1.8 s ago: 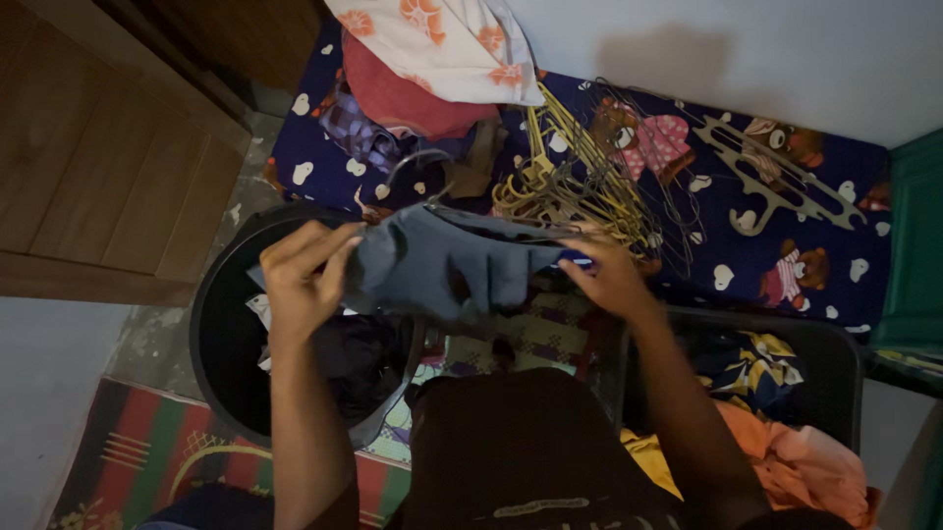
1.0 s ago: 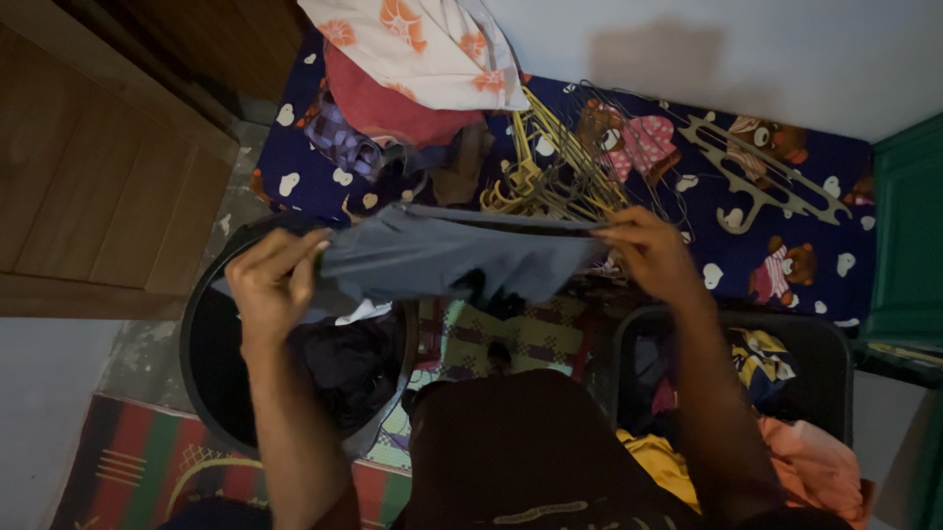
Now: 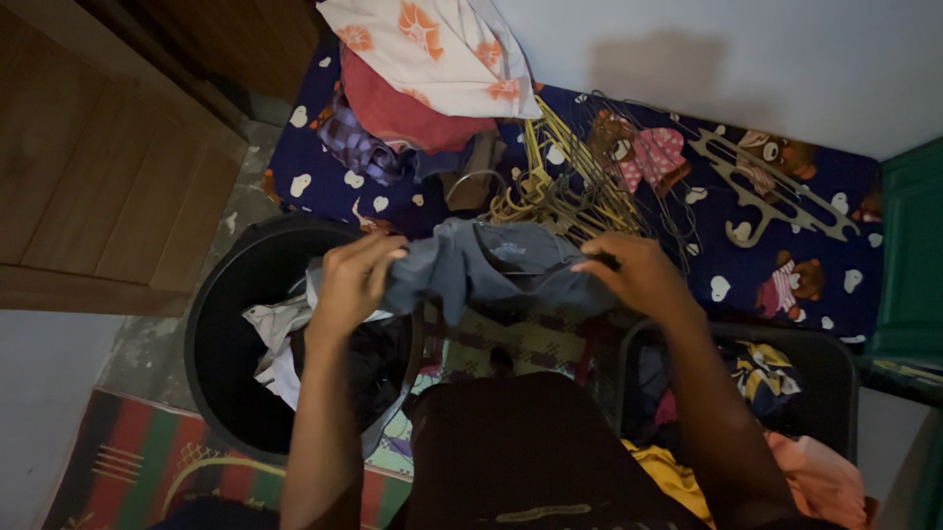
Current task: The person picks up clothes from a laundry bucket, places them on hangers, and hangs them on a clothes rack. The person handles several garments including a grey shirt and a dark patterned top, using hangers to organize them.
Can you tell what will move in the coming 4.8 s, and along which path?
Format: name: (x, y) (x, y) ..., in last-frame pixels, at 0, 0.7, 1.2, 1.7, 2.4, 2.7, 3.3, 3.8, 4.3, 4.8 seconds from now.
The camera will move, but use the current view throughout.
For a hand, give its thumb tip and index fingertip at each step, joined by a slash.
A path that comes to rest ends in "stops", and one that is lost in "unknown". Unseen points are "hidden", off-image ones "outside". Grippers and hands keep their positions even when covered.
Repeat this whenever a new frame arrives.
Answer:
grey T-shirt: (486, 280) (490, 274) (515, 281) (513, 284) (510, 274) (510, 267) (503, 271) (494, 266) (524, 271) (509, 273)
left hand: (398, 253)/(401, 240) (364, 242)/(366, 232) (429, 264)/(435, 253) (391, 252)/(396, 244) (396, 251)/(396, 243) (393, 253)/(394, 246) (368, 260)/(356, 239) (342, 273)/(325, 236) (417, 253)/(423, 238) (388, 241)/(390, 230)
right hand: (580, 269)/(587, 252) (603, 255)/(602, 239) (581, 266)/(573, 253) (629, 270)/(626, 234) (629, 239)/(637, 241) (612, 251)/(624, 216) (621, 232)/(625, 218) (645, 228)/(646, 215) (621, 246)/(621, 223) (630, 238)/(632, 224)

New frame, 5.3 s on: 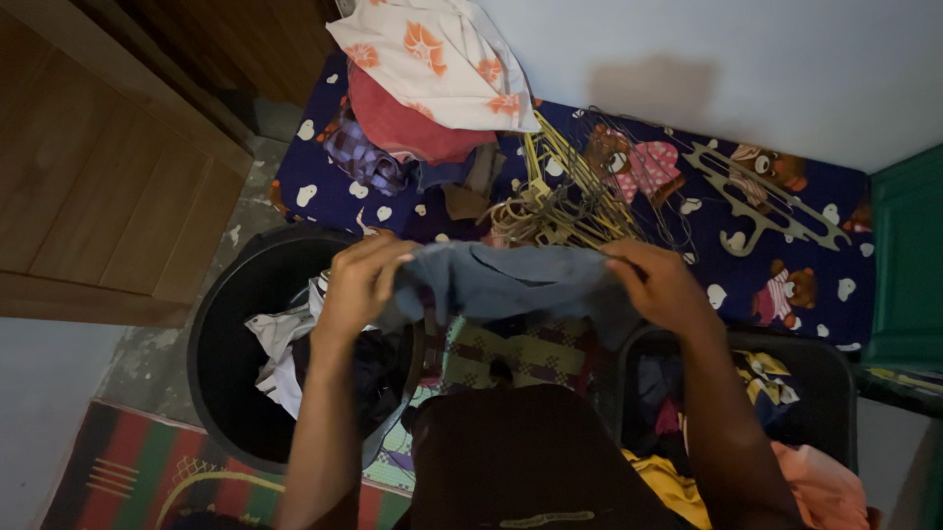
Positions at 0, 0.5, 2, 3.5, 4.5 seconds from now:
grey T-shirt: (505, 286) (516, 291) (511, 288) (516, 287) (486, 283)
thin wire hanger: hidden hidden (507, 239) hidden (449, 243)
left hand: (402, 258)/(410, 244) (395, 261)/(399, 255) (377, 252)/(391, 244) (416, 261)/(421, 248) (352, 266)/(360, 254)
right hand: (611, 262)/(605, 250) (631, 262)/(628, 254) (631, 256)/(631, 248) (613, 259)/(619, 244) (618, 267)/(628, 242)

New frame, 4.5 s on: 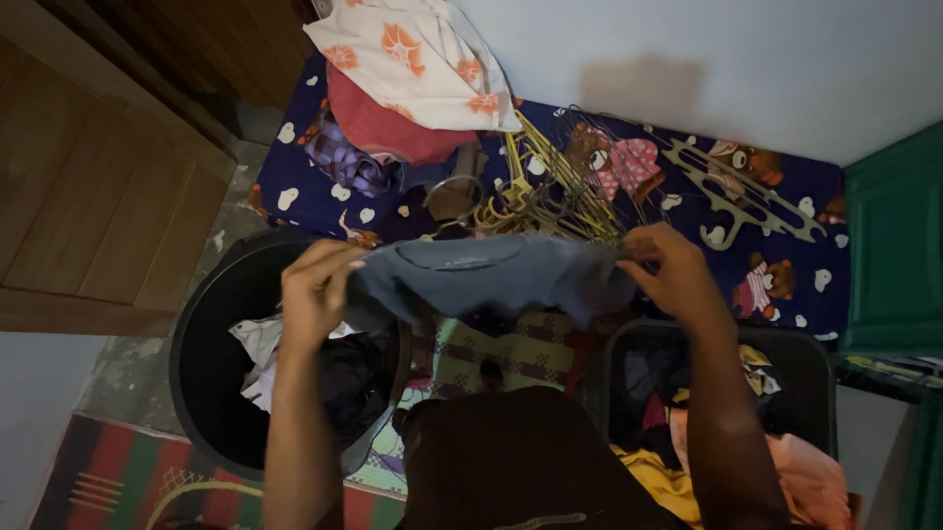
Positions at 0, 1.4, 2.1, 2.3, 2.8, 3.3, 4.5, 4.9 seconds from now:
grey T-shirt: (486, 280) (475, 292) (469, 305) (467, 303) (477, 296) (526, 300) (593, 328) (698, 386)
left hand: (353, 262)/(361, 250) (363, 276)/(378, 266) (335, 303)/(323, 279) (331, 309)/(326, 296) (341, 312)/(333, 293) (434, 277)/(440, 268) (512, 307)/(508, 296) (589, 344)/(601, 327)
right hand: (620, 265)/(630, 239) (556, 270)/(556, 254) (582, 257)/(581, 242) (589, 253)/(587, 238) (606, 257)/(605, 243) (618, 281)/(617, 265) (679, 354)/(679, 339) (876, 479)/(870, 459)

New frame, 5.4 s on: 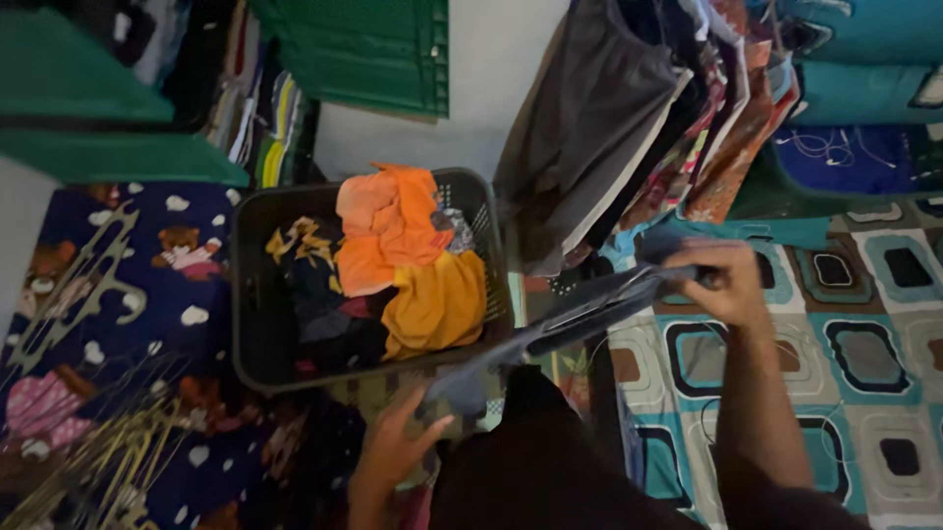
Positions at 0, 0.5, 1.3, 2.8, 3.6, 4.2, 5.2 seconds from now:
grey T-shirt: (557, 327) (661, 247) (576, 145) (580, 129) (578, 166) hidden hidden
thin wire hanger: hidden hidden (574, 40) (620, 35) hidden hidden hidden
left hand: (445, 417)/(426, 386) (480, 314)/(479, 297) (479, 289)/(477, 275) (463, 299)/(458, 286) (430, 415)/(420, 402) outside outside
right hand: (675, 282)/(667, 266) (775, 221)/(771, 205) (599, 121)/(596, 116) (617, 76)/(619, 67) (470, 250)/(467, 244) (429, 444)/(422, 442) outside

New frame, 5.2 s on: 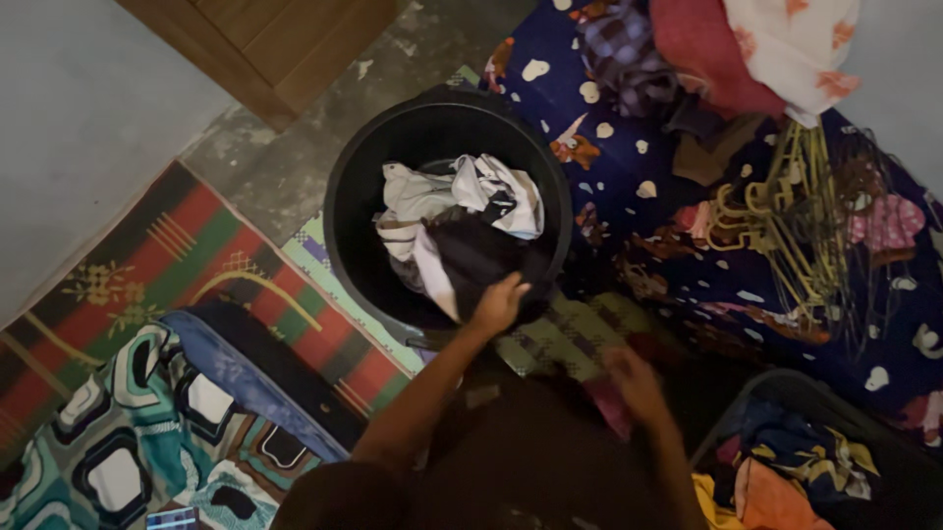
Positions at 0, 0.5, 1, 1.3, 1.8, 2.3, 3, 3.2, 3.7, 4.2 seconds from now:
dark top with purple and yellow pattern: (479, 265) (503, 275) (597, 312) (645, 337) (638, 288) (614, 287) (619, 259) (577, 265) (579, 242) (546, 195)
left hand: (527, 282)/(521, 278) (627, 369)/(635, 360) (650, 495)/(656, 490) (645, 514)/(668, 508) (532, 214)/(539, 210) (494, 160)/(504, 145) (606, 304)/(625, 301) (580, 247)/(600, 240) (586, 231)/(608, 221) (524, 174)/(559, 164)
right hand: (605, 357)/(603, 348) (542, 287)/(557, 259) (668, 291)/(680, 282) (724, 301)/(729, 294) (749, 347)/(748, 338) (798, 349)/(786, 329) (692, 272)/(709, 238) (673, 295)/(674, 280) (537, 316)/(564, 280) (604, 282)/(615, 272)

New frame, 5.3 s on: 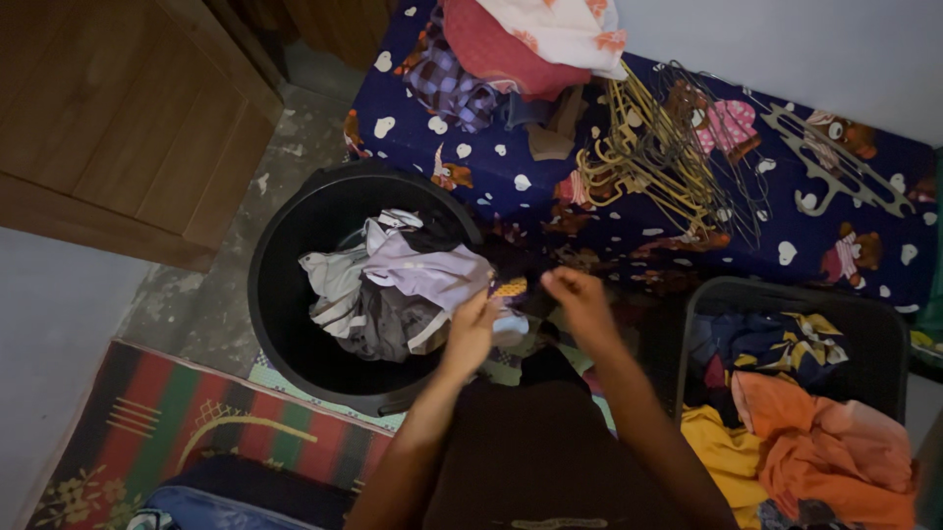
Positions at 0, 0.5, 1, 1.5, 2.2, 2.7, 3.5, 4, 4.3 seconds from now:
dark top with purple and yellow pattern: (479, 283) (486, 296) (469, 298) (469, 278) (489, 299) (459, 298) (503, 273) (519, 291) (492, 283)
left hand: (499, 299)/(509, 293) (461, 285)/(477, 279) (466, 288)/(492, 284) (345, 257)/(328, 238) (477, 289)/(490, 276) (406, 282)/(421, 260) (430, 300)/(419, 274) (463, 256)/(471, 267) (446, 240)/(463, 234)
right hand: (549, 284)/(546, 295) (568, 267)/(576, 261) (479, 331)/(475, 308) (554, 263)/(545, 257) (519, 287)/(498, 289) (511, 321)/(507, 314) (615, 234)/(605, 224) (582, 233)/(573, 236) (540, 264)/(539, 258)

